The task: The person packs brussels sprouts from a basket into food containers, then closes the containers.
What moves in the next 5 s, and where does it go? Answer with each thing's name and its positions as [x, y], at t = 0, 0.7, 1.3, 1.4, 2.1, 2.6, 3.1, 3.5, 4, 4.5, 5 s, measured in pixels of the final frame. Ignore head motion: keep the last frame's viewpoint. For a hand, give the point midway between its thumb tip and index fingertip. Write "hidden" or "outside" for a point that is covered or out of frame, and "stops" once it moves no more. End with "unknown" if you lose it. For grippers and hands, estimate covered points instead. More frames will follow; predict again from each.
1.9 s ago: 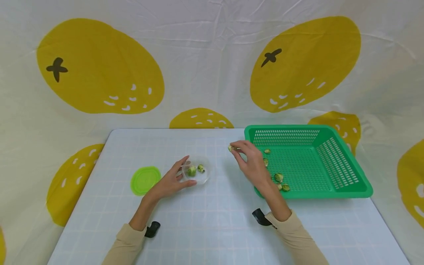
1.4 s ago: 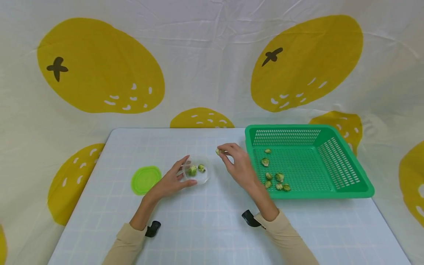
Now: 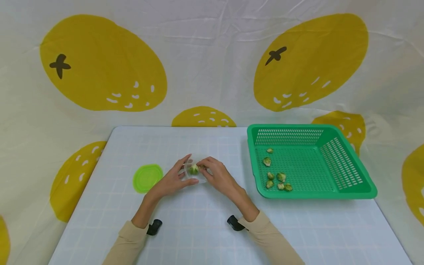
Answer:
small pale brussels sprout: [199, 168] [197, 172] [197, 173] [197, 174] stops
right hand: [197, 170] [194, 175] [193, 177] [193, 178] [196, 177] [197, 174] [205, 172] [215, 166] [231, 157] [246, 153] [260, 153]

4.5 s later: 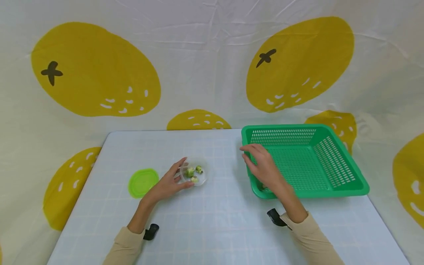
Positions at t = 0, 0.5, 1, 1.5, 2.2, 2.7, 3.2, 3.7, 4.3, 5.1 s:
large green brussels sprout: [276, 177] [276, 177] [276, 177] [276, 177] [276, 176] [274, 174] [269, 167] [263, 161] [253, 154] [236, 152]
right hand: [241, 154] [255, 154] [264, 158] [271, 167] [272, 177] [271, 174] [267, 169] [262, 164] [253, 157] [235, 154]

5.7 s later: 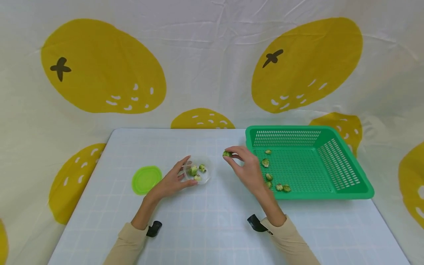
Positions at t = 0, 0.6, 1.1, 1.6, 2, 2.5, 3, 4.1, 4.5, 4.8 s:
large green brussels sprout: [227, 155] [211, 160] [204, 165] [203, 169] [203, 171] [201, 174] hidden [205, 175] stops
right hand: [224, 156] [207, 161] [200, 167] [199, 172] [198, 173] [198, 175] [199, 175] [201, 175] [209, 169] [216, 164]

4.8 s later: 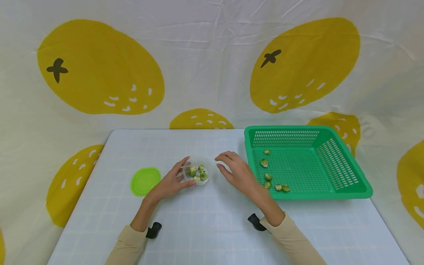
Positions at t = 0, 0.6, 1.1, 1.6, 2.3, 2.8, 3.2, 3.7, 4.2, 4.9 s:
yellow-green brussels sprout: [268, 177] [268, 177] [268, 177] [268, 177] [268, 177] [268, 177] [267, 178] [266, 174] [263, 167] [260, 158]
right hand: [215, 165] [235, 154] [250, 153] [261, 162] [266, 175] [266, 179] [265, 180] [263, 176] [263, 170] [258, 160]

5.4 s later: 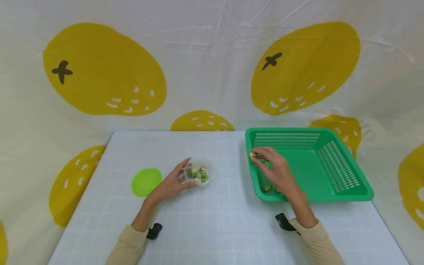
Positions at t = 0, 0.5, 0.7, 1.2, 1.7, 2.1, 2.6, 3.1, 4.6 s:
yellow-green brussels sprout: [252, 155] [239, 157] [234, 157] [218, 162] [206, 166] [203, 167] [199, 170] stops
right hand: [252, 159] [238, 160] [233, 160] [216, 164] [204, 168] [201, 170] [198, 173] stops

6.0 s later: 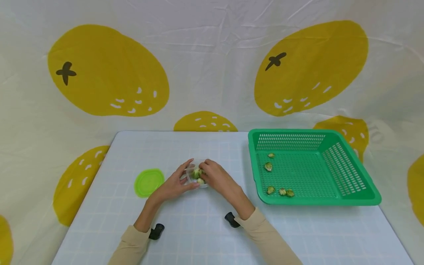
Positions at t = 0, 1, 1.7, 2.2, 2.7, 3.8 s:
right hand: [199, 174] [205, 173] [221, 166] [235, 164] [250, 163] [279, 176]

